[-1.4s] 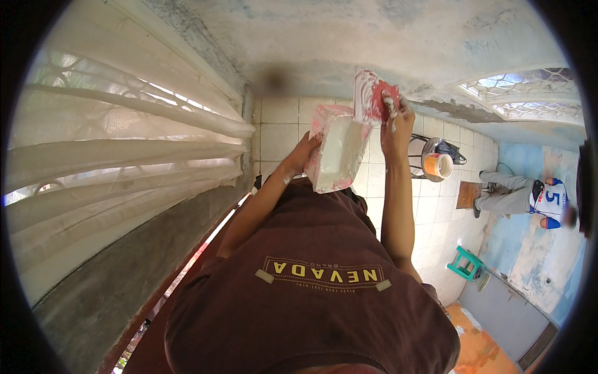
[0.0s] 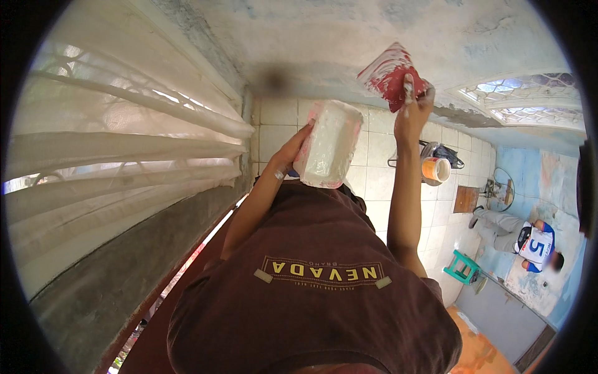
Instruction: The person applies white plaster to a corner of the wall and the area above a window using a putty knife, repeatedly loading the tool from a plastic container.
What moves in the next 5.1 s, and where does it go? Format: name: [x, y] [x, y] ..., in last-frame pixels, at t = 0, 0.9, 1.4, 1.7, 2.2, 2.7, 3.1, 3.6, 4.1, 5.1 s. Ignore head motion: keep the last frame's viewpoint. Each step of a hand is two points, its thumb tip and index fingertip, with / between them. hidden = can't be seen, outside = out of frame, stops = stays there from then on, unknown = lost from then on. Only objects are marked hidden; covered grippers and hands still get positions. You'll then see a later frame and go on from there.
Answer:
pink plastic plaster container: [329, 144] [322, 110] [321, 109] [321, 106] [315, 119] [278, 107] [269, 113] [271, 140] [255, 145] [242, 132]
red putty knife: [392, 77] [353, 126] [334, 125] [322, 116] [312, 88] [350, 80] [320, 53] hidden [213, 57] [197, 34]
left hand: [312, 121]/[328, 126] [307, 100]/[321, 98] [316, 101]/[320, 97] [312, 101]/[321, 98] [301, 104]/[320, 100] [250, 107]/[270, 94] [244, 126]/[254, 104] [256, 163]/[253, 139] [245, 170]/[240, 146] [223, 156]/[225, 132]
right hand: [408, 79]/[412, 82] [355, 131]/[352, 116] [339, 142]/[334, 120] [327, 140]/[320, 117] [323, 114]/[322, 104] [358, 103]/[365, 75] [332, 52]/[323, 52] unknown

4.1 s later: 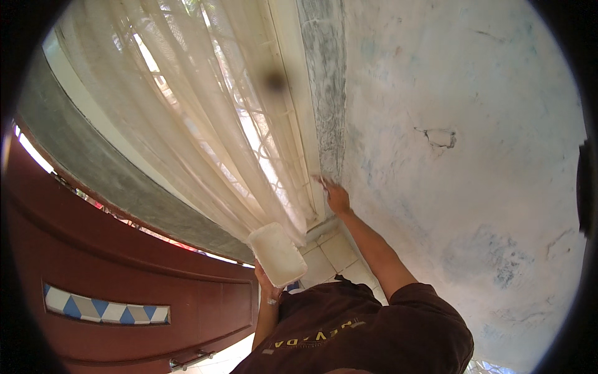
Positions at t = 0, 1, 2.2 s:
pink plastic plaster container: [278, 254] [281, 240] [279, 242]
red putty knife: [321, 181] [322, 160] outside
left hand: [256, 257]/[271, 245] [258, 238]/[275, 229] [258, 238]/[276, 228]
right hand: [328, 189]/[323, 174] [331, 165]/[329, 157] [338, 1]/outside

